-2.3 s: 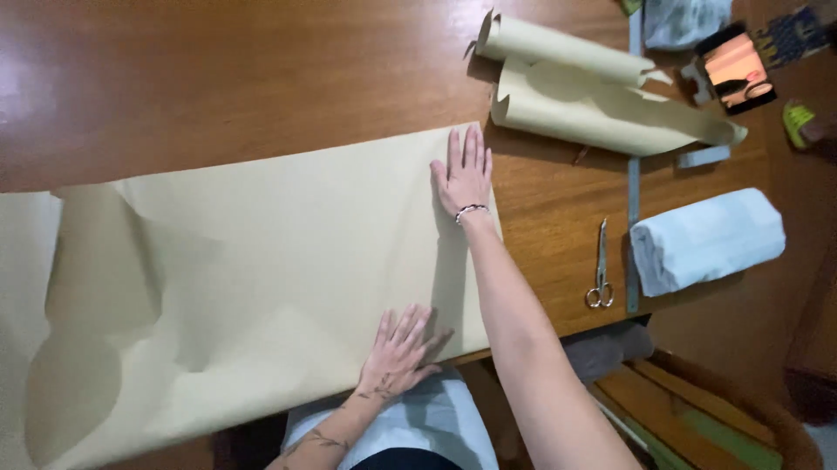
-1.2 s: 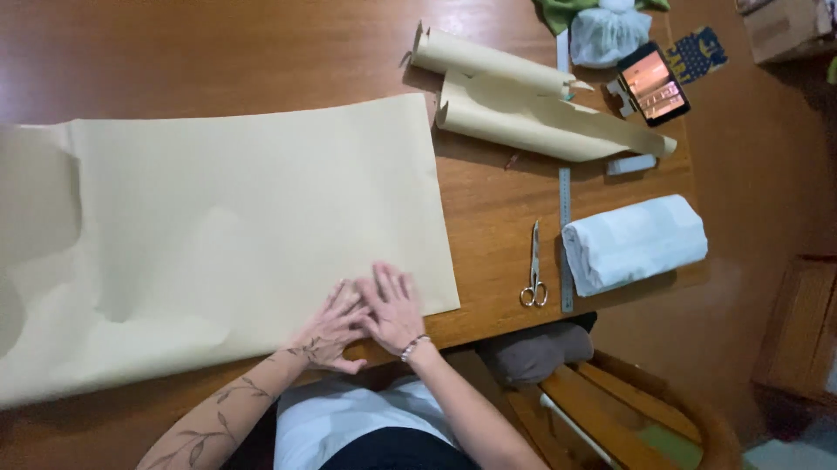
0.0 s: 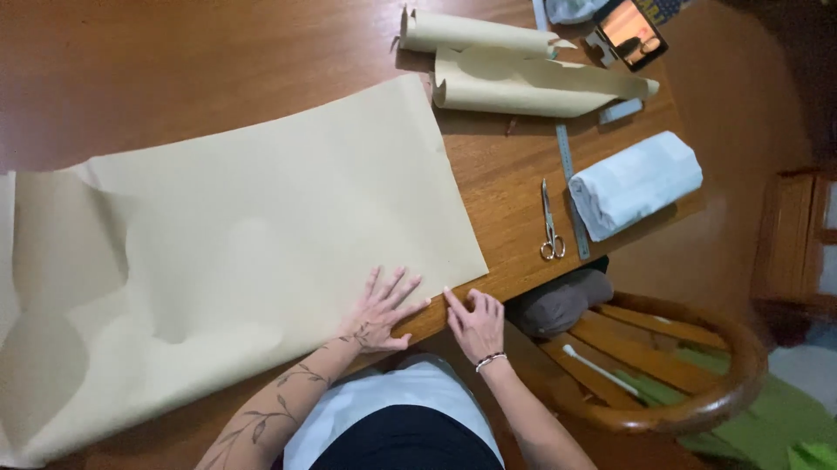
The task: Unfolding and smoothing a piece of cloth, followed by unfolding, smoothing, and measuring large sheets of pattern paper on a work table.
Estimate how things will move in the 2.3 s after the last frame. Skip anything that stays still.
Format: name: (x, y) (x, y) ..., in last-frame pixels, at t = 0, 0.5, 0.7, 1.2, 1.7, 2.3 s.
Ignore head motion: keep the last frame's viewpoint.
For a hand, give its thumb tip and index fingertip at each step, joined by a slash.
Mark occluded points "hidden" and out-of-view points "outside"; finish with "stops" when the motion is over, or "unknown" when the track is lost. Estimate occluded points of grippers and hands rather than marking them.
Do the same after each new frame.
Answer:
left hand: (409, 340)/(430, 302) (406, 336)/(429, 299) (407, 335)/(427, 299) (366, 315)/(360, 279) (201, 219)/(142, 183) (151, 206)/(106, 164)
right hand: (453, 309)/(447, 293) (453, 285)/(468, 263) (438, 281)/(471, 262) (427, 289)/(472, 262) (426, 291)/(479, 261) (426, 287)/(481, 258)

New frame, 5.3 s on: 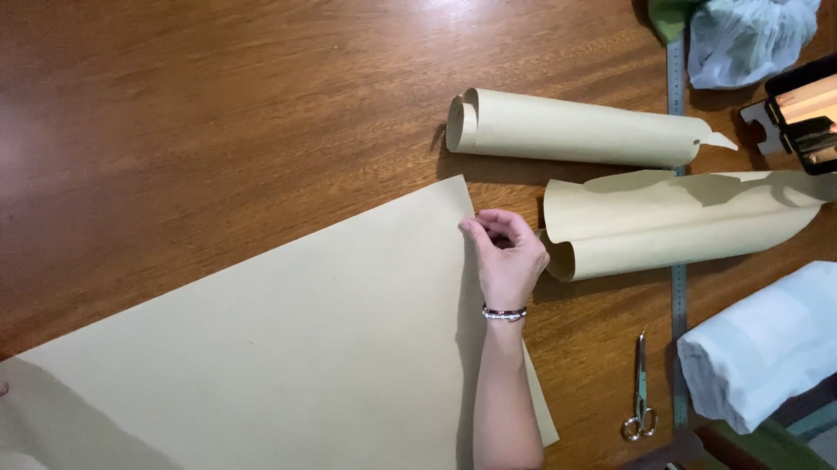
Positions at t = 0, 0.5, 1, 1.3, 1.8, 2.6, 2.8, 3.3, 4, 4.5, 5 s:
large beige pattern paper sheet: (222, 398) (219, 403) (222, 422) outside outside outside (180, 468) (165, 464) stops
right hand: (462, 222)/(479, 216) (466, 227)/(455, 199) (400, 230)/(459, 193) (393, 232)/(456, 193) (396, 232)/(448, 198) (400, 230)/(455, 194) (402, 232)/(457, 196) (400, 232)/(425, 189) (317, 310)/(316, 280) outside outside

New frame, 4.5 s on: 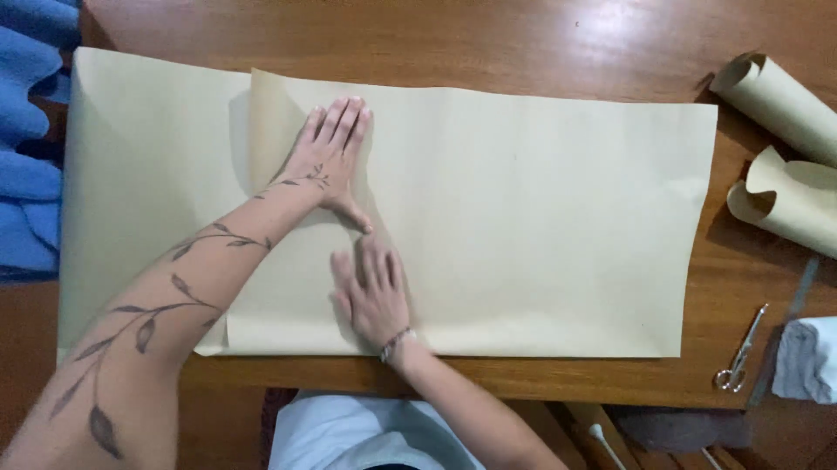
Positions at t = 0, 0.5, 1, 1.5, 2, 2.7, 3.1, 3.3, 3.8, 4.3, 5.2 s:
left hand: (367, 229)/(365, 116) (371, 234)/(367, 109) (363, 224)/(362, 113) (369, 237)/(364, 113) (368, 237)/(362, 112) (365, 237)/(360, 112) (366, 237)/(362, 112) (368, 241)/(362, 116) (364, 241)/(361, 114) (378, 358)/(417, 314) (374, 352)/(414, 306)
right hand: (336, 293)/(335, 255) (328, 379)/(333, 335) (335, 283)/(355, 244) (432, 289)/(473, 264) (525, 334)/(573, 341) (607, 308)/(651, 317) (650, 351)/(688, 363) (524, 318)/(551, 304) (380, 403)/(389, 362) (379, 397)/(391, 365) (488, 370)/(495, 353)

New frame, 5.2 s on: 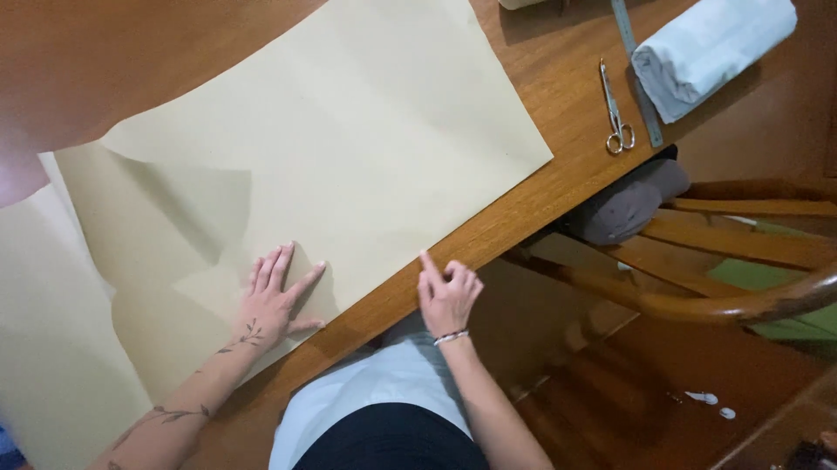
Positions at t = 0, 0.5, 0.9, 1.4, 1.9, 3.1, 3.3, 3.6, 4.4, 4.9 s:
large beige pattern paper sheet: (249, 222) (249, 222) (249, 222) (242, 230) (219, 249) (255, 188) (251, 192) (251, 228) (265, 214) (274, 221)
left hand: (326, 323)/(324, 266) (325, 323)/(324, 266) (325, 326)/(324, 265) (343, 326)/(330, 298) (297, 316)/(303, 309) (227, 344)/(229, 329) (245, 343)/(244, 329) (319, 334)/(326, 320) (395, 297)/(365, 269) (366, 282)/(339, 254)
right hand: (424, 272)/(419, 256) (514, 197)/(517, 180) (532, 167)/(553, 143) (385, 275)/(379, 275) (299, 332)/(298, 332) (547, 111)/(546, 112) (592, 77)/(590, 86) (605, 80)/(601, 78) (398, 282)/(371, 254) (299, 203)/(284, 193)

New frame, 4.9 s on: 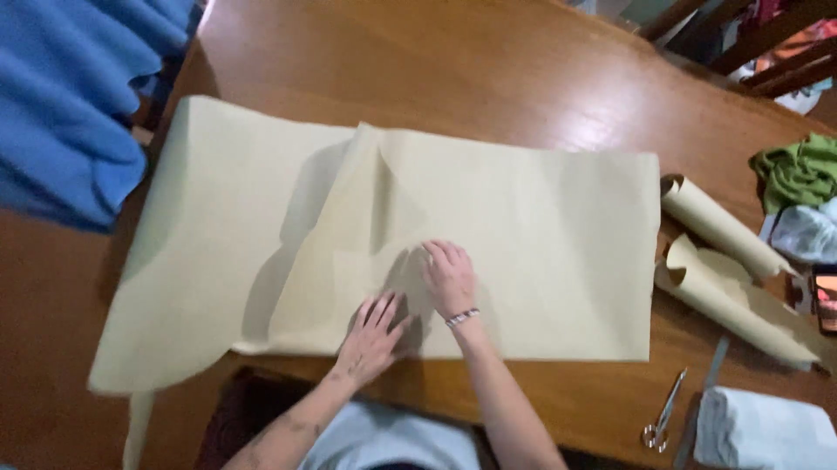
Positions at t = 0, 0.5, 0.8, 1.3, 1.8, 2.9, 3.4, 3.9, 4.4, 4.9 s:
large beige pattern paper sheet: (379, 245) (379, 245) (379, 245) (379, 245) (379, 245) (445, 196) (470, 202) (467, 200) (386, 249) (391, 242)
left hand: (406, 352)/(412, 316) (410, 339)/(415, 302) (441, 304)/(449, 281) (350, 324)/(327, 293) (329, 323)/(321, 306) (408, 301)/(411, 292) (387, 292)/(390, 284) (406, 310)/(384, 285) (403, 366)/(414, 362) (384, 375)/(398, 364)
right hand: (424, 260)/(423, 246) (421, 178)/(440, 150) (419, 180)/(437, 152) (411, 177)/(431, 153) (425, 170)/(448, 150) (565, 155)/(604, 140) (596, 167)/(641, 151) (584, 166)/(630, 152) (443, 281)/(438, 271) (409, 372)/(403, 366)

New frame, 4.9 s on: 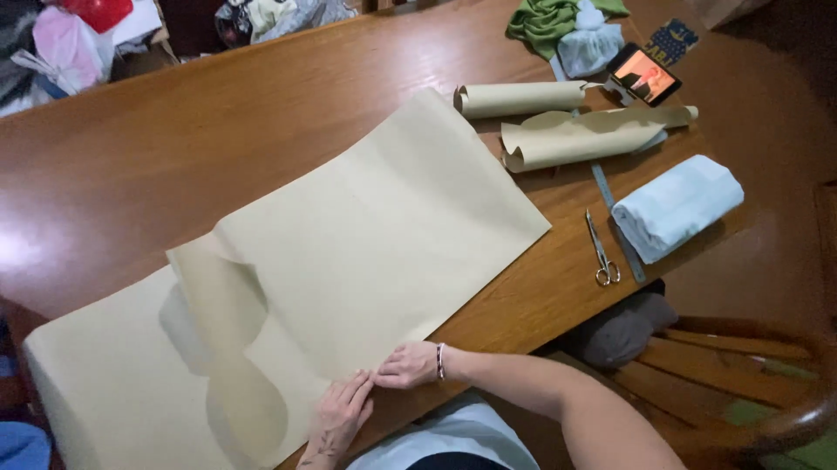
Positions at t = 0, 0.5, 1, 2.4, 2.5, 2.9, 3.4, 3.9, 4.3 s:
large beige pattern paper sheet: (288, 300) (292, 318) (312, 334) (355, 328) (347, 331) (344, 314) (322, 307) stops
left hand: (370, 397)/(372, 380) (333, 417)/(336, 406) (259, 465)/(275, 456) outside outside outside (300, 460)/(308, 457) (375, 364)/(362, 321) (369, 374)/(363, 296)
right hand: (381, 378)/(374, 378) (357, 392)/(349, 394) (352, 421)/(344, 424) (380, 408)/(394, 414) (379, 415)/(393, 417) (386, 404)/(398, 405) (415, 383)/(411, 380) (556, 318)/(564, 323) (584, 289)/(575, 293)

